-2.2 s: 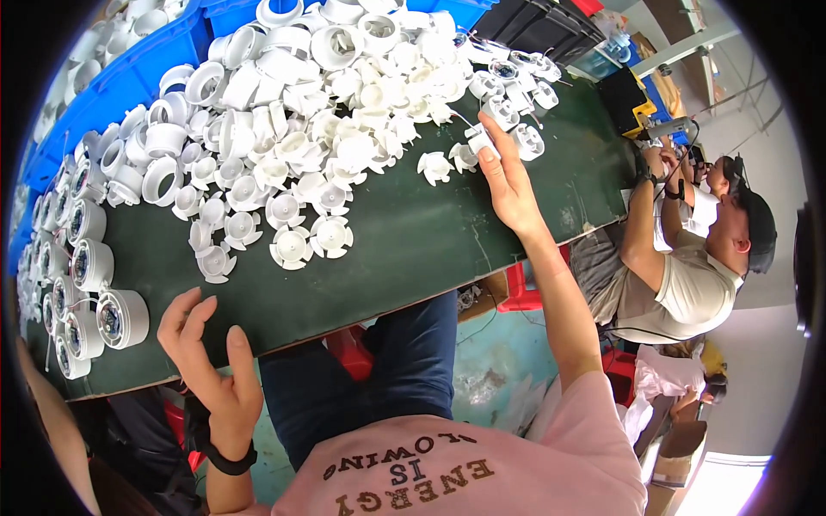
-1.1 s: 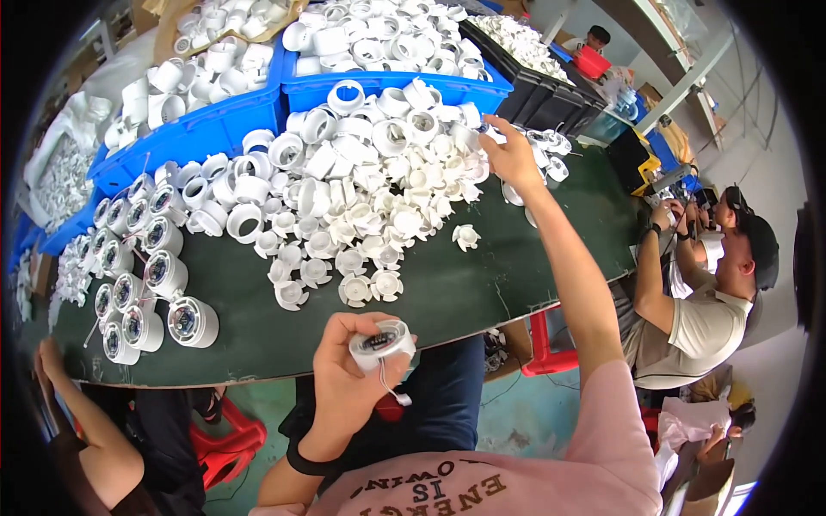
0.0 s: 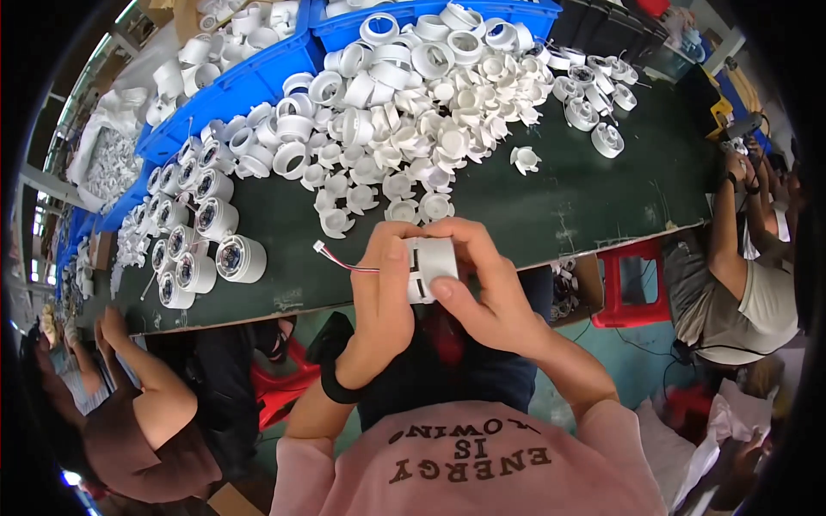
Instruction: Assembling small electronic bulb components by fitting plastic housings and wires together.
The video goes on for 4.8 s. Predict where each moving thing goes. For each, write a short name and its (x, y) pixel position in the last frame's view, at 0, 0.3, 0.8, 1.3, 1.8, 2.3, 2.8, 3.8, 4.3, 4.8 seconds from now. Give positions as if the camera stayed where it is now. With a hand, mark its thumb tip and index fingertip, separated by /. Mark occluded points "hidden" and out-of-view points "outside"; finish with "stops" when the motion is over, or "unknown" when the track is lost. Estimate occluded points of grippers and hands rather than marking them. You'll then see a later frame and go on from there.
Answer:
round white lamp module with wire: (405, 270) (404, 273) (416, 299) (462, 290) (458, 305) (419, 203) (483, 240) (415, 305) (393, 332) (416, 302)
white plastic ring housing: (438, 267) (438, 270) (441, 304) (483, 299) (480, 312) (432, 186) (473, 226) (395, 314) hidden hidden
white outer housing with bracket: hidden hidden hidden hidden hidden hidden (195, 57) (372, 308) (370, 335) (402, 295)
left hand: (386, 239)/(415, 239) (388, 247)/(416, 240) (409, 284)/(428, 266) (444, 274)/(463, 256) (440, 296)/(454, 269) (437, 226)/(423, 182) (215, 67)/(184, 90) (372, 308)/(386, 277) (378, 356)/(377, 303) (440, 331)/(407, 264)
right hand: (439, 282)/(441, 226) (436, 287)/(439, 232) (429, 315)/(428, 259) (460, 327)/(474, 254) (462, 346)/(461, 267) (433, 257)/(460, 182) (456, 259)/(479, 196) (425, 362)/(424, 277) (417, 392)/(406, 301) (423, 345)/(429, 277)

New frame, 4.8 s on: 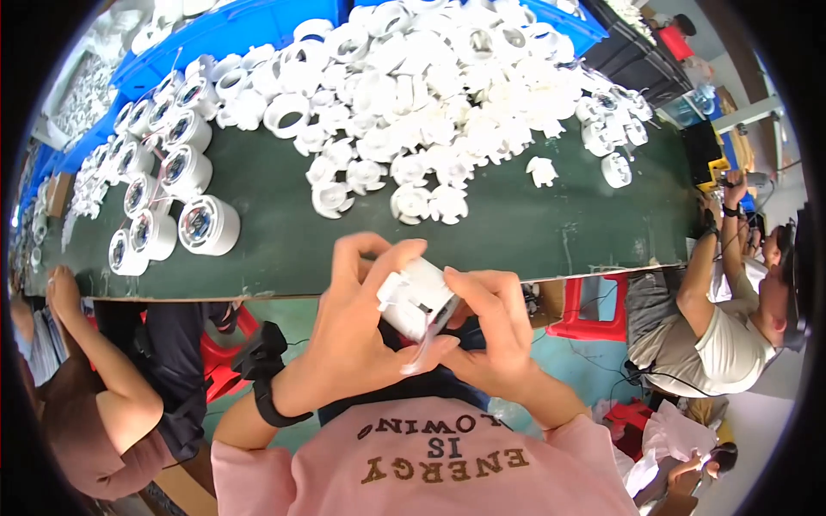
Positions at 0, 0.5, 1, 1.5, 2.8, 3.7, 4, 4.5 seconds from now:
round white lamp module with wire: (432, 307) (425, 346) (246, 242) (205, 190) (173, 177) stops
round white lamp module with wire: (617, 170) (617, 170) (610, 165) (589, 167) (458, 242) (447, 228) (432, 296) (404, 294)
white pronged plastic cap: (542, 170) (542, 170) (542, 170) (542, 170) hidden (443, 258) (427, 324) hidden
white plastic ring housing: hidden hidden hidden hidden hidden (487, 242) (473, 280) (447, 298)
white outer housing with bracket: (413, 295) (421, 322) (241, 232) (222, 191) (187, 184) stops
left hand: (438, 334)/(415, 257) (419, 358)/(416, 283) (235, 224)/(238, 216) (216, 203)/(201, 164) (435, 219)/(468, 215) (420, 210)/(443, 189) (442, 279)/(443, 233) (410, 267)/(418, 259)
right hand: (418, 347)/(442, 276) (443, 365)/(441, 273) (600, 171)/(616, 147) (585, 167)/(596, 159) (527, 184)/(504, 136) (474, 276)/(475, 197) (458, 319)/(459, 235) (429, 331)/(435, 259)

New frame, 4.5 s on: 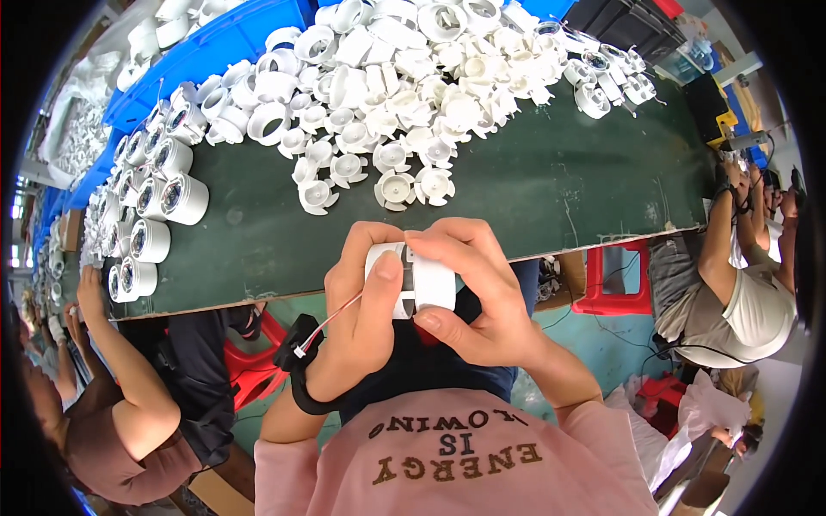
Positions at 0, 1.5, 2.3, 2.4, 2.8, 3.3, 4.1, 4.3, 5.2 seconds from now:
round white lamp module with wire: (386, 280) (522, 206) (484, 205) (439, 248) (413, 286) (383, 332) (329, 268) (219, 257) (197, 229)
round white lamp module with wire: (592, 101) (592, 101) (592, 101) (592, 101) (592, 101) (592, 101) (592, 101) (592, 101) (536, 89)
white plastic ring housing: (434, 281) (502, 192) (454, 196) (388, 249) hidden hidden hidden hidden hidden
white outer housing with bracket: hidden (153, 48) (268, 102) (329, 182) (374, 288) (362, 333) (324, 262) (229, 253) (211, 232)
left hand: (390, 253)/(404, 244) (183, 43)/(149, 46) (235, 80)/(231, 70) (296, 168)/(280, 133) (375, 304)/(360, 248) (380, 355)/(358, 283) (318, 270)/(301, 231) (203, 242)/(223, 226) (462, 127)/(458, 92)
right hand: (418, 317)/(416, 242) (484, 229)/(526, 169) (466, 249)/(492, 173) (425, 299)/(448, 190) (410, 338)/(416, 241) (389, 392)/(379, 276) (482, 250)/(475, 173) (596, 122)/(588, 83) (523, 103)/(544, 95)

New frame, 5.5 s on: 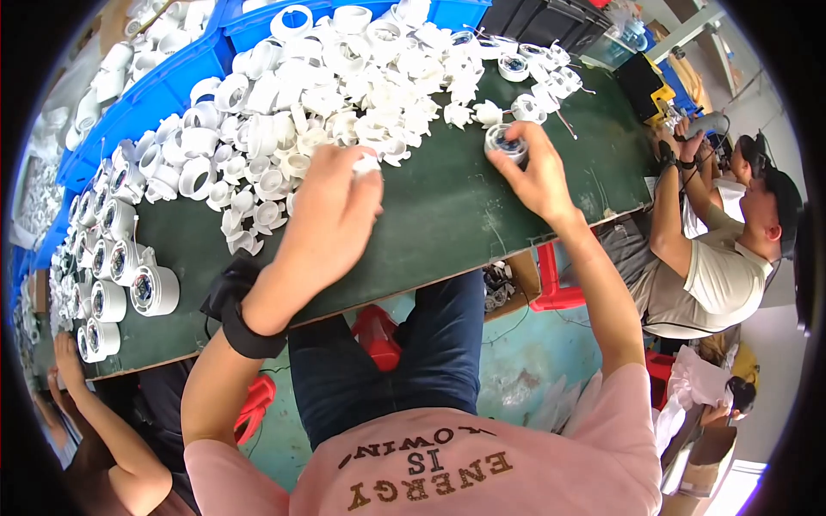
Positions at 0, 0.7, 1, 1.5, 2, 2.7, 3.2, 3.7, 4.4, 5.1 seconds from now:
round white lamp module with wire: (507, 143) (529, 122) (521, 119) hidden hidden (524, 148) (520, 145) (512, 140) (326, 320) (319, 292)
white pronged plastic cap: (487, 114) (487, 114) (487, 114) (487, 114) (487, 114) (487, 114) (487, 114) (491, 147) (336, 353) (339, 289)
white pronged plastic cap: (365, 165) (403, 210) stops
white plastic ring housing: hidden hidden hidden hidden hidden hidden hidden hidden (360, 55) (345, 247)
left hand: (374, 178)/(374, 158) (397, 278)/(401, 239) (450, 276)/(461, 230) (536, 162)/(534, 149) (525, 147)/(512, 135) (313, 269)/(303, 240) (315, 270)/(307, 241) (366, 315)/(373, 289) (329, 321)/(316, 302) (290, 256)/(331, 249)
right hand: (495, 152)/(514, 137) (544, 131)/(532, 108) (543, 131)/(537, 106) unknown

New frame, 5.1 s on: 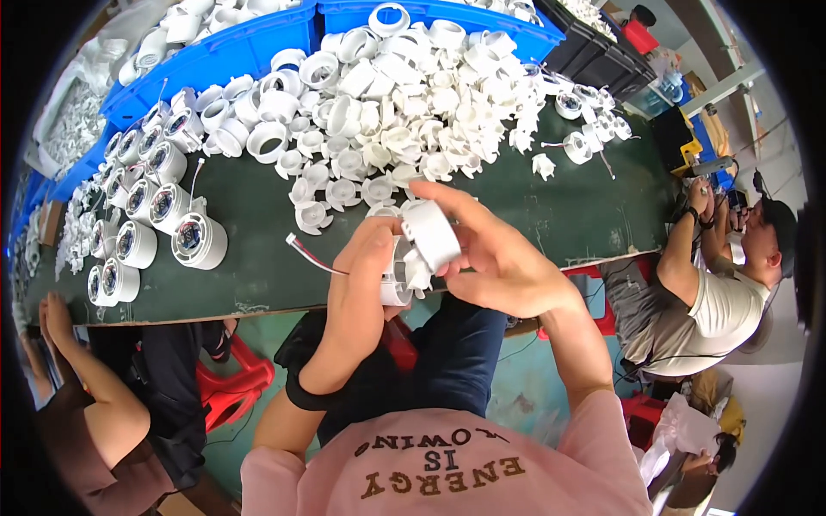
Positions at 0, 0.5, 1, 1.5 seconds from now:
round white lamp module with wire: (394, 271) (411, 279) (405, 289) (406, 227)
white plastic ring housing: (431, 233) (451, 275) (439, 289) (430, 223)
left hand: (382, 230)/(411, 234) (398, 248)/(414, 249) (405, 276)/(414, 257) (411, 205)/(421, 199)
right hand: (452, 274)/(416, 194) (443, 276)/(438, 246) (433, 276)/(438, 263) (440, 270)/(467, 209)

